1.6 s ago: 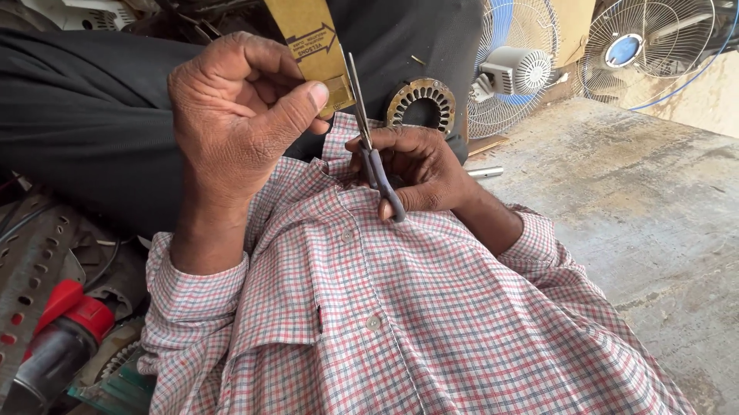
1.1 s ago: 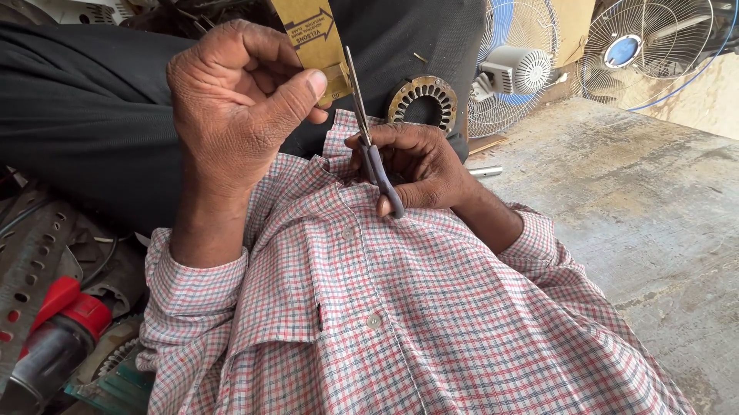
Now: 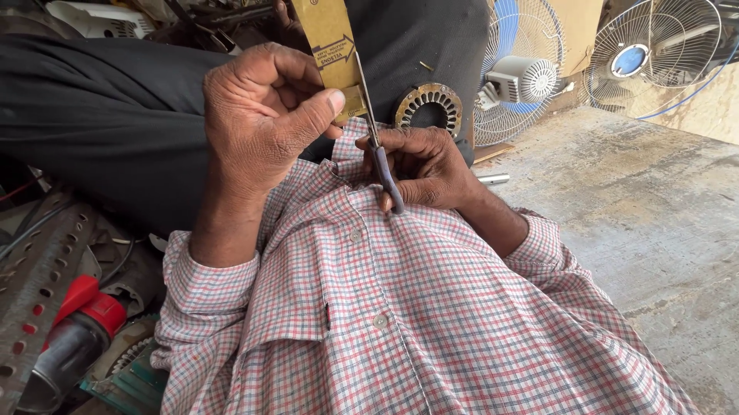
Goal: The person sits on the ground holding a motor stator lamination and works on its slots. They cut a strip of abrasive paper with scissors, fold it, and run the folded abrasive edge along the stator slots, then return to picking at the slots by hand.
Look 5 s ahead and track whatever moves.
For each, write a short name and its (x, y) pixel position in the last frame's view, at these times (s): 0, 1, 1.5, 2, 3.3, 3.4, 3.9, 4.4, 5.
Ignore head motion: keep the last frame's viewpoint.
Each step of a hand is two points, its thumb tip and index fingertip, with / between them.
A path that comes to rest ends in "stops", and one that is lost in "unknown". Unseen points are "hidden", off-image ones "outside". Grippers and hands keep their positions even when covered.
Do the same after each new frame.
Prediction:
long yellow abrasive paper strip: (330, 44) (340, 34) (339, 48) (338, 51) (348, 66) (351, 70) (341, 50) (339, 39) (325, 16)
scissors with grey-purple handles: (376, 143) (381, 140) (380, 140) (378, 140) (390, 137) (389, 137) (381, 142) (382, 136) (394, 132)
small folded yellow paper piece: (348, 99) (337, 38) (334, 35) (338, 42) (341, 42) (345, 45) (341, 50) (352, 72) (344, 62)
left hand: (337, 89)/(326, 81) (322, 26)/(309, 18) (318, 29)/(304, 11) (321, 31)/(311, 16) (325, 24)/(327, 38) (324, 26)/(327, 37) (325, 40)/(314, 41) (335, 60)/(330, 49) (333, 56)/(326, 45)
right hand: (384, 203)/(361, 144) (390, 199)/(372, 141) (391, 199)/(369, 141) (392, 199)/(370, 140) (406, 200)/(379, 141) (405, 203)/(378, 142) (394, 204)/(370, 144) (390, 197)/(371, 130) (402, 194)/(381, 126)

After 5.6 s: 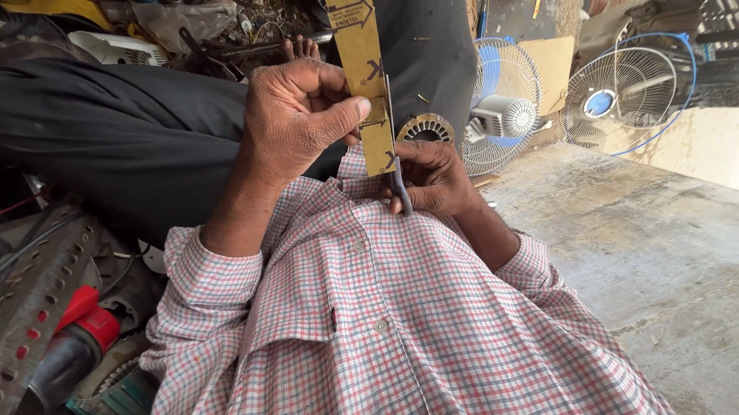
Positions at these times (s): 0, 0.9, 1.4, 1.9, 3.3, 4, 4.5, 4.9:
long yellow abrasive paper strip: (363, 63) (377, 57) (395, 79) (387, 77) (374, 98) (368, 94) stops
scissors with grey-purple handles: (395, 154) (396, 150) (410, 185) (421, 171) (421, 136) (399, 161) stops
small folded yellow paper piece: (374, 110) (374, 118) (391, 97) (390, 93) (374, 88) (370, 94) (371, 96) (374, 102)
left hand: (362, 101)/(358, 94) (366, 109)/(363, 100) (384, 89)/(378, 80) (377, 86)/(370, 78) (365, 75)/(355, 71) (358, 82)/(343, 83) (361, 84)/(345, 83) (363, 91)/(347, 92)
right hand: (396, 207)/(380, 147) (409, 208)/(389, 145) (431, 221)/(407, 176) (444, 214)/(419, 165) (436, 197)/(415, 141) (417, 219)/(395, 160) (407, 215)/(389, 156) (410, 218)/(390, 156)

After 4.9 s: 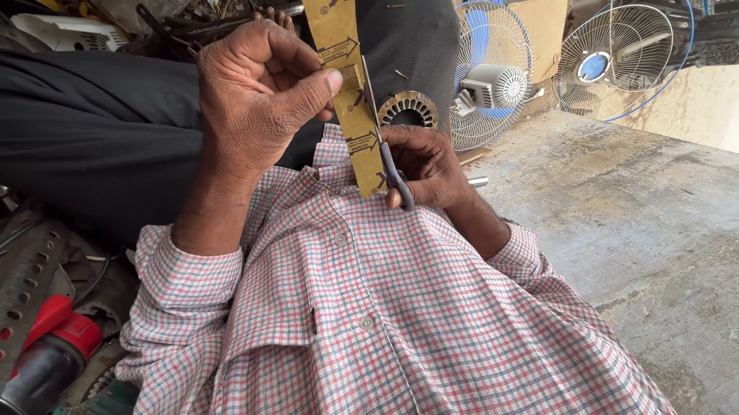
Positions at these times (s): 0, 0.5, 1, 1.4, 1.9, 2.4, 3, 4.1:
long yellow abrasive paper strip: (344, 67) (301, 16) (331, 50) (362, 31) (300, 18) (274, 49) (302, 70) (316, 43)
scissors with grey-purple handles: (382, 141) (414, 166) (410, 164) (406, 163) (404, 160) (402, 158) (415, 162) (353, 123)
small folded yellow paper piece: (348, 78) (308, 37) (323, 82) (332, 111) hidden hidden hidden hidden
left hand: (334, 67)/(316, 68) (292, 31)/(271, 24) (324, 75)/(310, 51) (314, 111)/(305, 92) (310, 87)/(307, 90) (278, 55)/(283, 63) (294, 59)/(292, 71) (317, 46)/(307, 64)
right hand: (396, 202)/(371, 136) (421, 195)/(414, 172) (390, 120)/(358, 117) (378, 82)/(365, 71) (348, 114)/(340, 101) (398, 159)/(399, 141) (433, 191)/(426, 150) (363, 185)/(340, 105)

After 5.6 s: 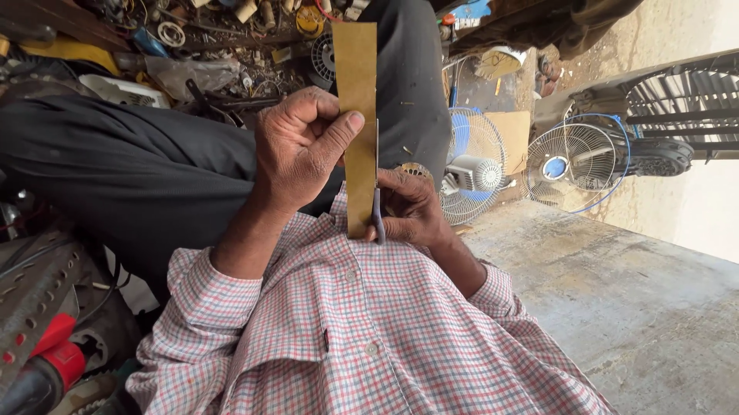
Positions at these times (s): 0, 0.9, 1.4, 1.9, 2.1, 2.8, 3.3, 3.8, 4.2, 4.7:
long yellow abrasive paper strip: (359, 127) (370, 146) (369, 147) (374, 157) (378, 163) (376, 172) (375, 184) (362, 182) (313, 48) (474, 122)
scissors with grey-purple handles: (376, 187) (388, 176) (385, 174) (390, 179) (392, 179) (396, 171) (397, 166) (427, 144) (410, 232) (405, 230)
left hand: (358, 114)/(351, 124) (367, 136)/(360, 145) (364, 103)/(360, 111) (374, 113)/(361, 123) (376, 119)/(364, 131) (379, 135)/(371, 144) (373, 143)/(370, 151) (361, 140)/(359, 147) (299, 59)/(292, 60) (349, 143)/(350, 133)
right hand: (368, 235)/(359, 167) (376, 223)/(365, 149) (371, 219)/(360, 141) (373, 222)/(363, 141) (372, 217)/(361, 134) (381, 206)/(373, 127) (384, 204)/(375, 132) (400, 181)/(418, 108) (421, 250)/(410, 232) (414, 134)/(399, 126)

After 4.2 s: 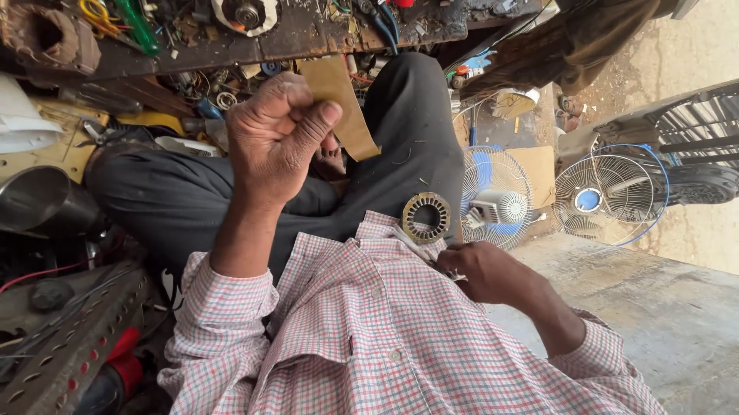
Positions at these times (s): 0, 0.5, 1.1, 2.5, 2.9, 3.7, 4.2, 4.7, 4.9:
long yellow abrasive paper strip: (341, 104) (480, 154) (413, 117) (386, 127) (385, 137) (379, 149) (382, 139) (384, 152) (382, 155)
small folded yellow paper piece: hidden hidden (350, 163) (374, 176) (379, 184) stops
left hand: (330, 113)/(325, 114) (372, 177)/(372, 169) (360, 181)/(354, 169) (368, 167)/(360, 168) (370, 179)/(370, 172) (372, 179)/(368, 172) (373, 173)/(371, 170) stops
right hand: (446, 278)/(434, 261) (428, 167)/(415, 161) (402, 175)/(405, 147) (386, 183)/(384, 158) (391, 185)/(388, 163) stops

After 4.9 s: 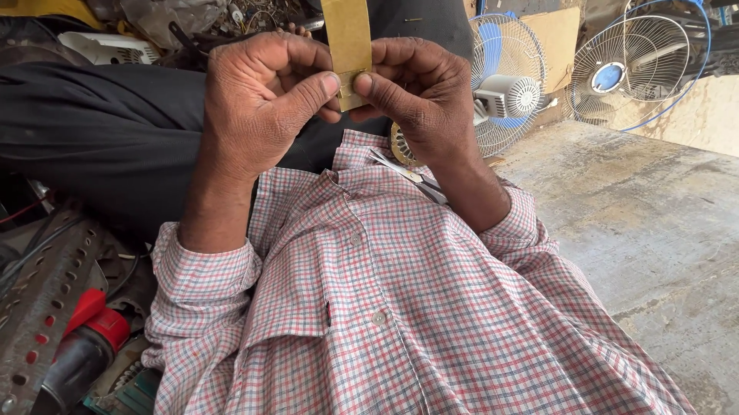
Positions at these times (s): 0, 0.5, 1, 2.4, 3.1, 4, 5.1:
long yellow abrasive paper strip: (349, 40) (336, 36) (307, 41) (316, 29) (316, 19) outside (322, 11)
scissors with grey-purple handles: (416, 178) (416, 178) (413, 181) (373, 146) (370, 143) (366, 132) (374, 144)
small folded yellow paper piece: (346, 84) (344, 87) (329, 80) (343, 82) (344, 80) (328, 48) (328, 24)
left hand: (334, 71)/(335, 63) (338, 74)/(327, 68) (315, 68)/(304, 69) (329, 73)/(318, 70) (331, 70)/(320, 68) (332, 21)/(328, 17) outside
right hand: (368, 81)/(364, 54) (366, 84)/(360, 56) (431, 205)/(420, 184) (384, 205)/(361, 144) (380, 195)/(360, 142) (372, 180)/(352, 124) (386, 187)/(364, 131)

